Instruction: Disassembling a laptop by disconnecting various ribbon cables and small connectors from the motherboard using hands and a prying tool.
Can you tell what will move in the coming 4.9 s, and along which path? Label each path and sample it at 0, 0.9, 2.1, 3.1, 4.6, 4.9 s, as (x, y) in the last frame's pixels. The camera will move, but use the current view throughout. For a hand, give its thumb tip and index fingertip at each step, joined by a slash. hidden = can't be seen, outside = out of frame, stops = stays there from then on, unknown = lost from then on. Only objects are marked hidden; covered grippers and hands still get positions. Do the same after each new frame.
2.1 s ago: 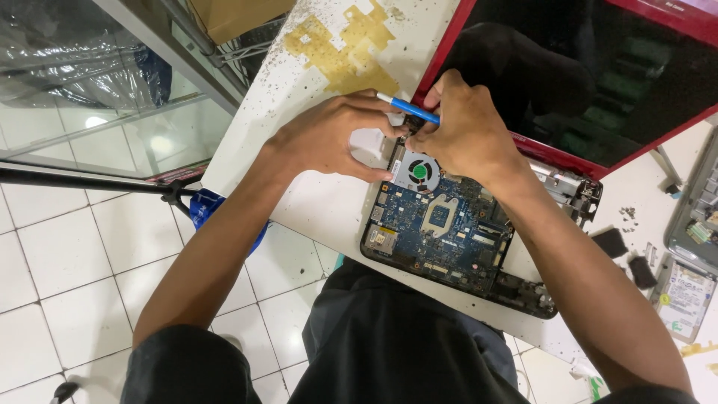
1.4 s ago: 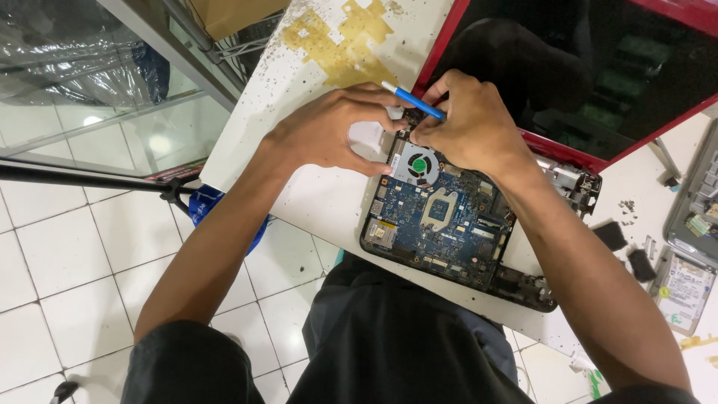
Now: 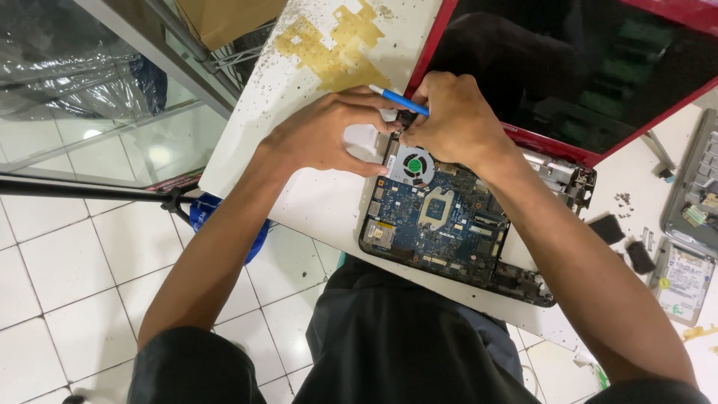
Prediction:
blue-handled craft knife: (412, 105) (415, 108) (421, 133) (515, 132) (536, 135) (521, 143)
left hand: (383, 178)/(385, 140) (388, 178)/(387, 138) (388, 175)/(390, 136) (386, 165)/(388, 133) (396, 181)/(420, 99) (405, 183)/(412, 89)
right hand: (401, 140)/(412, 115) (412, 136)/(417, 116) (415, 138)/(423, 148) (479, 145)/(474, 136) (495, 142)/(489, 146) (481, 149)/(476, 158)

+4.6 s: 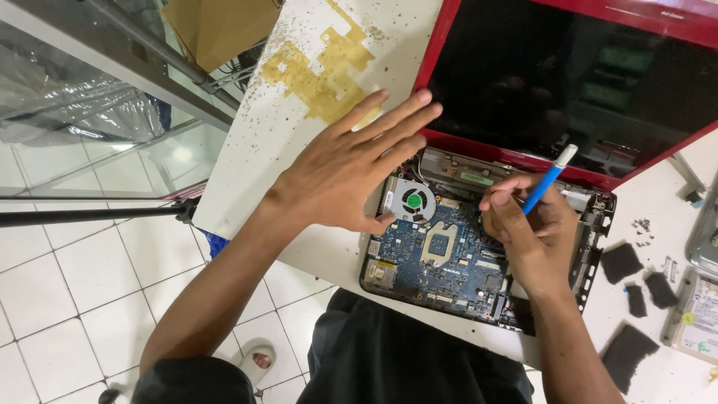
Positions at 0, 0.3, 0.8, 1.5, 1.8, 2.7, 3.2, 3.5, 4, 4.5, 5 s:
blue-handled craft knife: (541, 189) (525, 195) (493, 185) (428, 167) (418, 166) (416, 161) (420, 150) (423, 149) (418, 146) (458, 144) (441, 146)
left hand: (394, 224)/(418, 142) (405, 224)/(407, 136) (397, 223)/(398, 151) (393, 223)/(389, 154) (396, 222)/(385, 155) stops
right hand: (496, 193)/(491, 196) (481, 199)/(477, 207) (456, 197)/(451, 191) (405, 176)/(402, 176) (401, 172)/(406, 182) (398, 177)/(399, 176) (394, 178)/(410, 174) (397, 178)/(408, 174) (415, 171)/(413, 175) (437, 158)/(441, 148) (426, 156)/(424, 146)

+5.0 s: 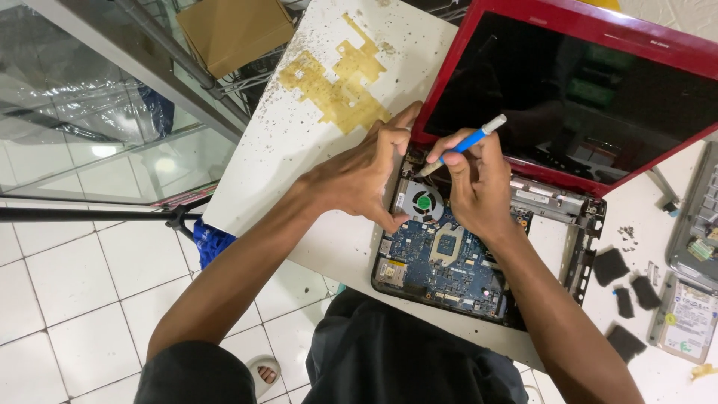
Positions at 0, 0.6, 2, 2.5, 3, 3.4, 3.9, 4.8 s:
blue-handled craft knife: (462, 146) (453, 150) (437, 152) (429, 158) hidden hidden hidden hidden
left hand: (410, 224)/(401, 158) (410, 225)/(403, 158) (408, 224)/(403, 152) (405, 225)/(397, 144) (402, 227)/(392, 161) (402, 225)/(391, 158) (403, 224)/(400, 141) (404, 235)/(402, 156)
right hand: (449, 154)/(446, 146) (435, 159)/(440, 150) (451, 168)/(437, 177) (443, 158)/(426, 152) (444, 164)/(445, 174) (456, 179)/(444, 186) (455, 177)/(431, 164) (441, 171)/(432, 165)

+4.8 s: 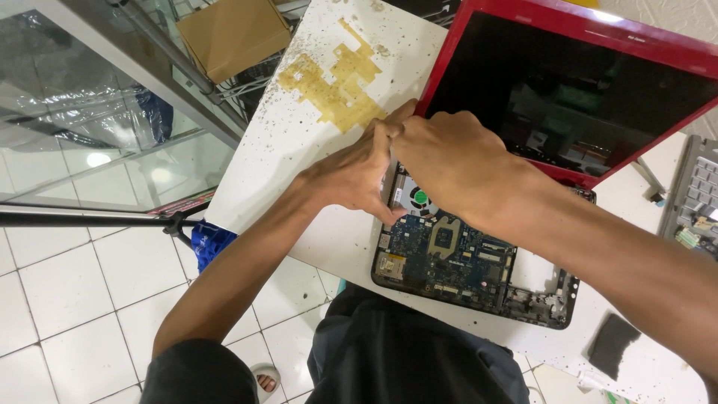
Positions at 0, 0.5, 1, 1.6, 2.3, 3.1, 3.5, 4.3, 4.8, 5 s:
blue-handled craft knife: hidden hidden hidden hidden hidden hidden hidden (631, 238) outside outside
left hand: (407, 228)/(403, 150) (403, 224)/(398, 153) (402, 221)/(396, 155) (404, 220)/(396, 153) (400, 218)/(395, 152) (400, 221)/(398, 153) (400, 220)/(398, 153) (430, 211)/(417, 146) (450, 153)/(446, 88) (462, 142)/(455, 86)
right hand: (441, 163)/(432, 158) (435, 163)/(425, 150) (441, 163)/(420, 145) (437, 162)/(419, 138) (438, 161)/(428, 155) (428, 165)/(430, 151) (430, 163)/(430, 156) (634, 232)/(616, 234) outside outside

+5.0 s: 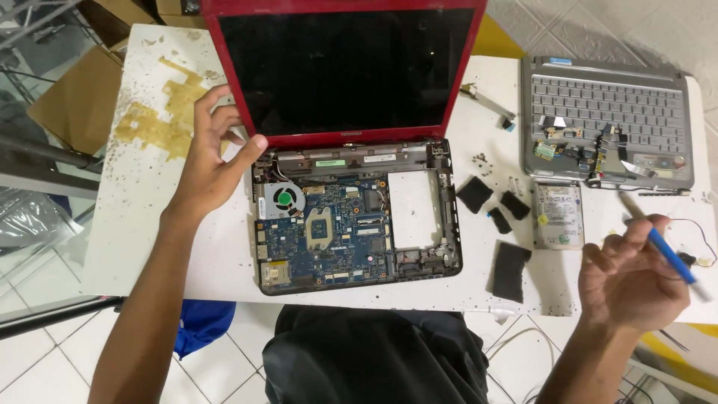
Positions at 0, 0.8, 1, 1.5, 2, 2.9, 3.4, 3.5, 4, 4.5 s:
blue-handled craft knife: (664, 247) (595, 214) (588, 211) (602, 220) (593, 229) (596, 229) (601, 229) (600, 230) (585, 227) (605, 257)
left hand: (259, 137)/(230, 89) (252, 213)/(267, 201) (253, 225)/(279, 209) (290, 204)/(309, 189) (455, 177)/(463, 179) (475, 163)/(483, 176) (481, 162)/(480, 162) (459, 156)/(465, 155) (422, 186)/(430, 184) (472, 219)/(484, 222)
right hand: (658, 256)/(652, 243) (604, 232)/(602, 216) (600, 231)/(596, 214) (578, 202)/(569, 203) (578, 208)/(582, 204) (584, 208)/(587, 205) (588, 214)/(591, 203) (590, 214)/(590, 204) (580, 220)/(578, 199) (573, 254)/(605, 235)

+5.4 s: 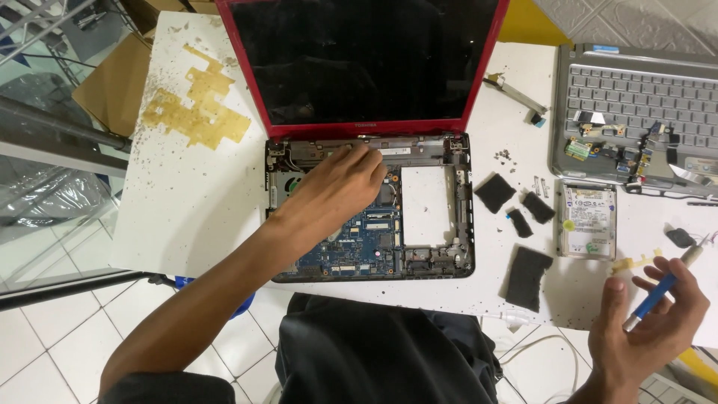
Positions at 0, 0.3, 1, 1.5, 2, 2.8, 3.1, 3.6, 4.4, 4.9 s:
blue-handled craft knife: (664, 286) (651, 278) (619, 259) (622, 256) stops
thin black and white antenna wires: (379, 159) (372, 152) (367, 132) (335, 135) (363, 138) (366, 121) (371, 132) (383, 134) stops
left hand: (337, 181)/(370, 168) (327, 178)/(361, 163) (347, 145)/(345, 145) (330, 151)/(335, 134) (350, 145)/(353, 141) (353, 135)/(361, 118) (353, 149)/(362, 129) (365, 151)/(376, 125) (492, 183)/(510, 183) (523, 170)/(542, 169)
right hand: (621, 275)/(672, 262) (604, 275)/(663, 259) (588, 259)/(616, 249) (600, 257)/(625, 250) (612, 261)/(635, 253) (649, 280)/(657, 273) (654, 275)/(659, 267) (663, 265)/(664, 262) (608, 276)/(621, 284) (614, 278)/(621, 289)

